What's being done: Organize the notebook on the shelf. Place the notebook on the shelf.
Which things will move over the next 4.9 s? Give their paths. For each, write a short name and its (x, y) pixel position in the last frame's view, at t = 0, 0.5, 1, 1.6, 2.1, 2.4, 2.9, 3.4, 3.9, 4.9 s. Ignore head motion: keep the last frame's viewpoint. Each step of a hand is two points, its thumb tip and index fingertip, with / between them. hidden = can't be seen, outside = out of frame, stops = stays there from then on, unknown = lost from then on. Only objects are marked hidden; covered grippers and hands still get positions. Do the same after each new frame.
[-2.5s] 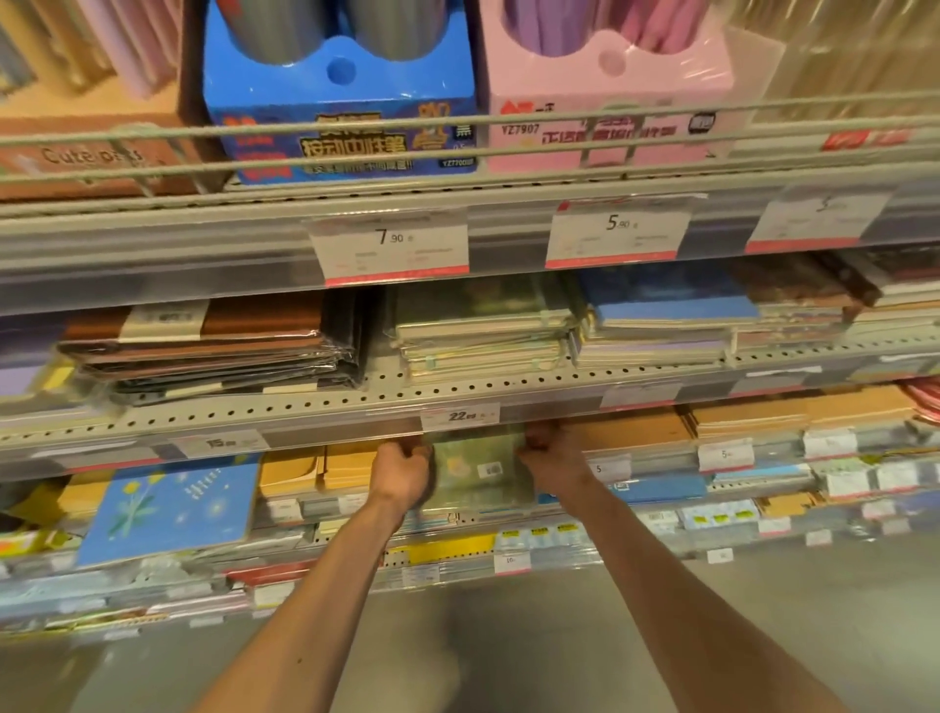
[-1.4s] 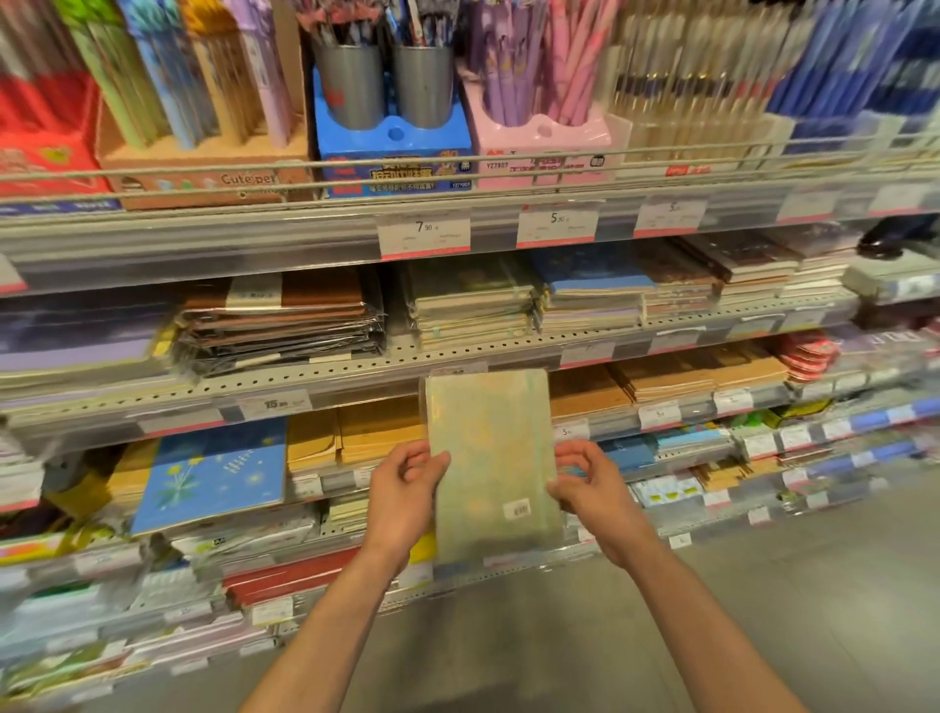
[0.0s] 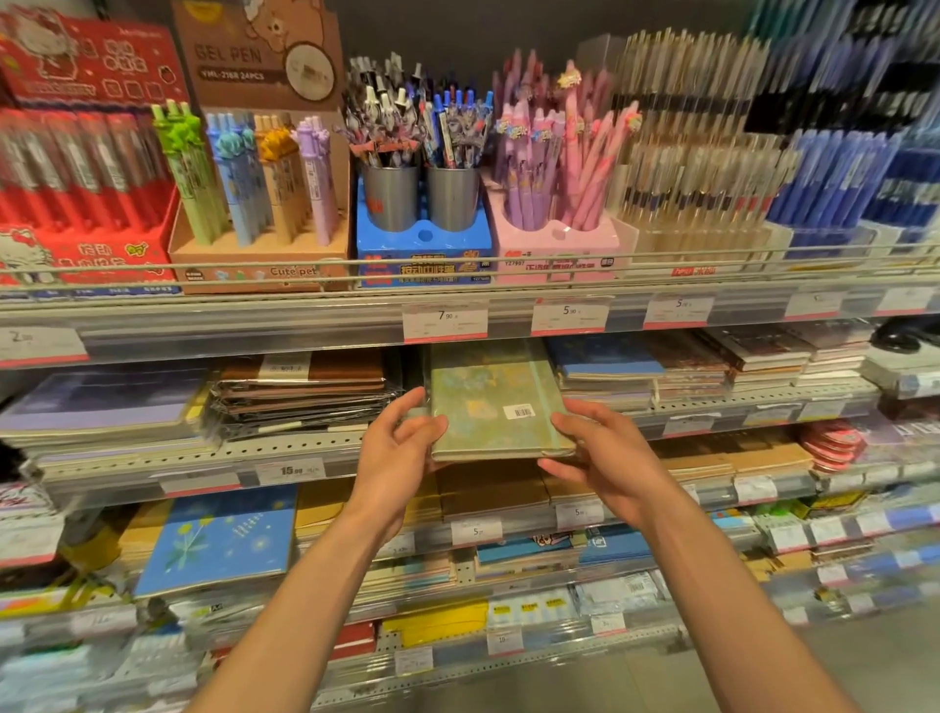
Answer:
green patterned notebook: (493, 400) (490, 374) (497, 365) (487, 359) stops
blue notebook with flowers and fireworks: (220, 537) (220, 537) (220, 537) (220, 537) (220, 537) (220, 537) (220, 537) (220, 537) (213, 538) (217, 602)
left hand: (441, 420)/(427, 389) (448, 400)/(425, 365) (462, 388)/(442, 357) (456, 375)/(438, 366) (445, 401)/(432, 366) (392, 500)/(391, 477) (309, 554)/(317, 544) (159, 556)/(173, 548) (151, 550)/(163, 535) (163, 609)/(144, 612)
right hand: (553, 417)/(555, 401) (551, 375)/(551, 377) (538, 386)/(554, 363) (524, 370)/(541, 361) (523, 393)/(550, 361) (505, 534)/(519, 501) (459, 573)/(458, 559) (348, 570)/(346, 557) (270, 525)/(280, 521) (272, 626)/(281, 617)

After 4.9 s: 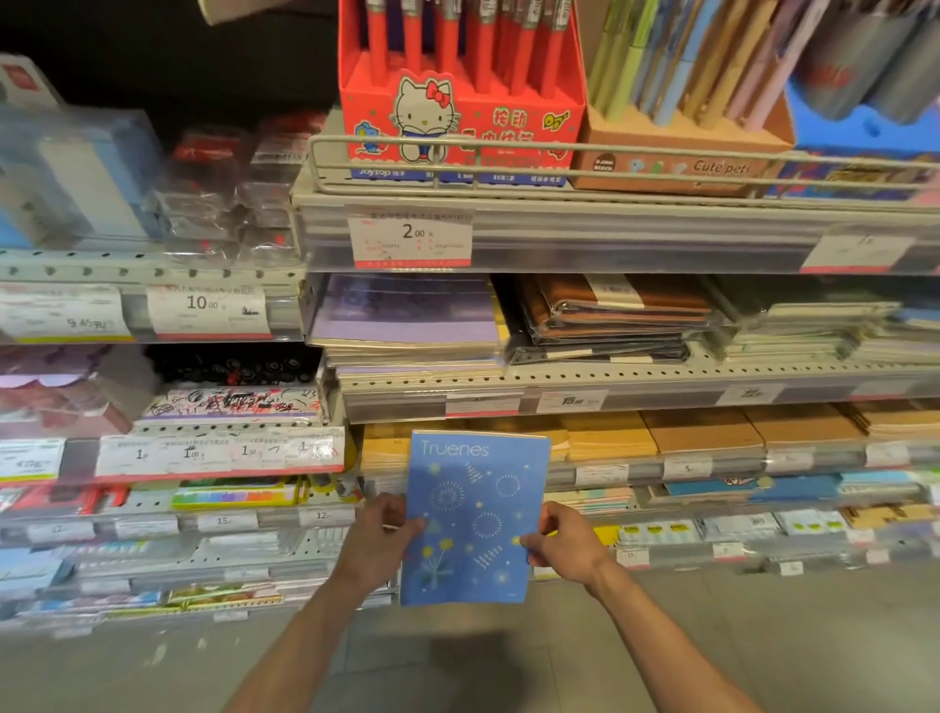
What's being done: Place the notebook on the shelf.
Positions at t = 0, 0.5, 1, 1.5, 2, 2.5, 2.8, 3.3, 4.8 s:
blue notebook with flowers and fireworks: (473, 517) (504, 501) (453, 424) (442, 390) (436, 360) (423, 338) (417, 328) (409, 308) (421, 300)
left hand: (425, 520)/(409, 521) (439, 514)/(419, 526) (375, 397)/(359, 410) (361, 429)/(365, 419) (353, 381)/(364, 377) (352, 401)/(300, 346) (346, 402)/(320, 361) (366, 400)/(376, 339) (381, 372)/(391, 315)
right hand: (526, 544)/(541, 538) (572, 511)/(582, 515) (539, 406)/(535, 411) (527, 360)/(515, 375) (526, 390)/(527, 370) (495, 399)/(507, 346) (477, 385)/(482, 339) (461, 344)/(466, 307) (470, 333)/(455, 303)

